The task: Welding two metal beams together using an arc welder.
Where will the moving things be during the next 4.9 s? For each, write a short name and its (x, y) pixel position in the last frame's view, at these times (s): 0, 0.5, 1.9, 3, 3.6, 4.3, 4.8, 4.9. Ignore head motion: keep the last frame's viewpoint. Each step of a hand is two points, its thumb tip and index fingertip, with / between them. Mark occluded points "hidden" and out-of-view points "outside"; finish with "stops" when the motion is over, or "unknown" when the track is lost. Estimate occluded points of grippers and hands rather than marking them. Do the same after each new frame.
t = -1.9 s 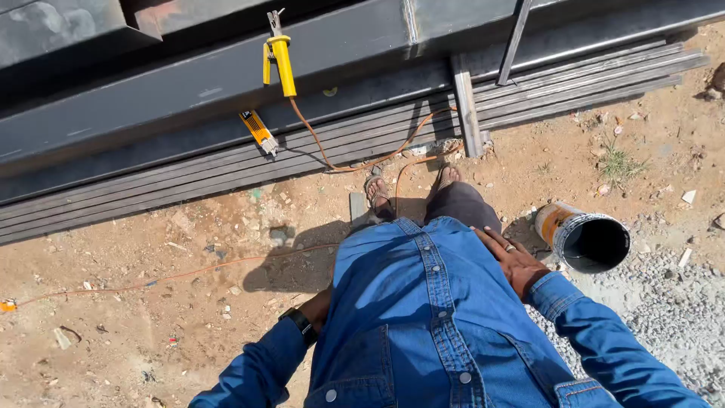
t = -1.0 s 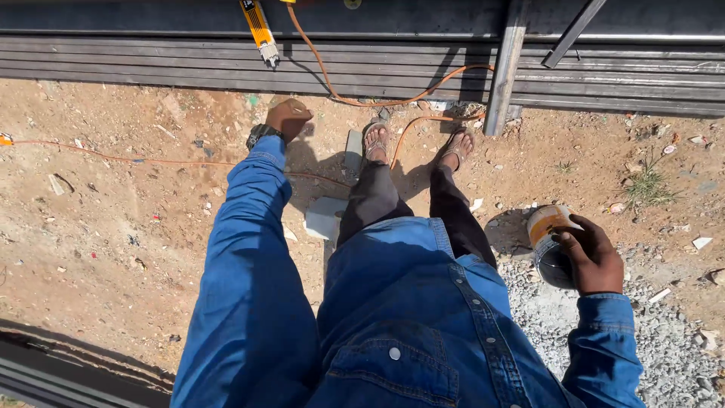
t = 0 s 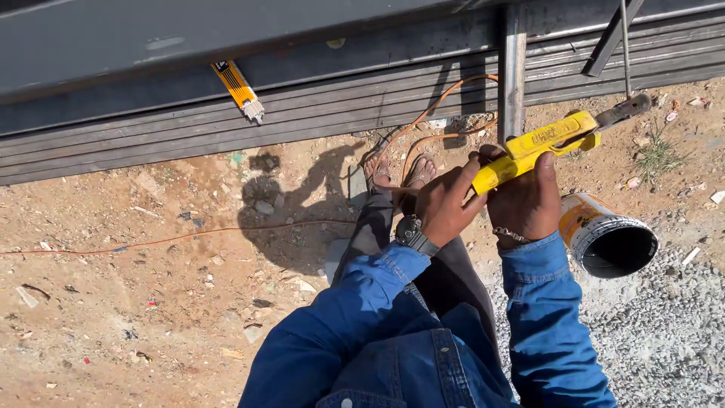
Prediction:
yellow welding electrode holder: (549, 139) (636, 138) outside outside outside outside stops
left hand: (487, 193)/(474, 164) (509, 235)/(509, 195) (500, 47)/(528, 58) (527, 66)/(535, 76) (525, 51)/(542, 41) (522, 47)/(535, 42) (515, 42)/(533, 39) (516, 41)/(531, 40)
right hand: (554, 157)/(512, 137) (643, 173)/(604, 143) (506, 52)/(556, 29) (511, 51)/(563, 34) (573, 23)/(574, 23) (513, 50)/(559, 30) (517, 50)/(564, 32) (512, 44)/(561, 31)

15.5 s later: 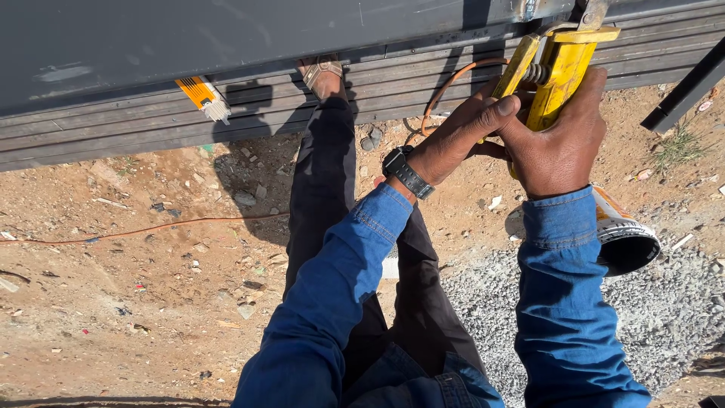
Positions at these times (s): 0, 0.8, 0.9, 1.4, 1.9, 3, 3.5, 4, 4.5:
left hand: (504, 107)/(522, 77) (505, 104)/(524, 76) (507, 105)/(523, 74) (503, 105)/(519, 73) (504, 107)/(519, 79) (504, 107)/(520, 83) (505, 105)/(521, 85) (505, 105)/(517, 105) (503, 104)/(519, 88)

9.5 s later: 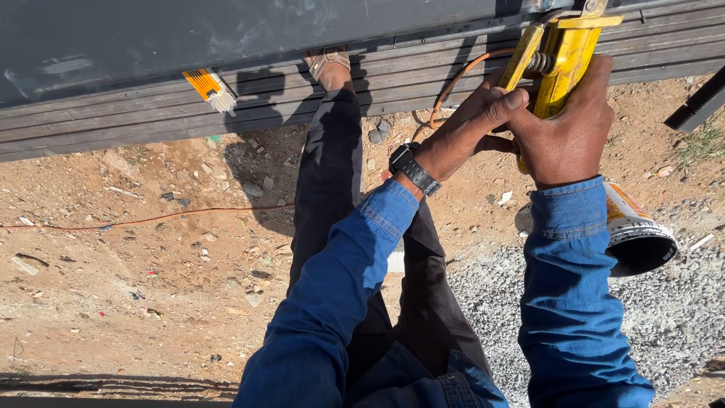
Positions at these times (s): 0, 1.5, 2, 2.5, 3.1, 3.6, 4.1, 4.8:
yellow welding electrode holder: (570, 51) (566, 50) (562, 51) (562, 52) (561, 51) (560, 52) (557, 50) (552, 59)
left hand: (510, 100)/(521, 73) (509, 103)/(524, 101) (506, 103)/(517, 82) (505, 104)/(520, 95) (506, 102)/(518, 93) (504, 103)/(515, 82) (502, 100)/(511, 104) (504, 98)/(511, 111)
right hand: (497, 92)/(562, 66) (499, 92)/(558, 70) (497, 97)/(556, 72) (495, 93)/(554, 71) (498, 98)/(555, 74) (497, 91)/(555, 67) (495, 90)/(550, 70) (500, 92)/(545, 78)

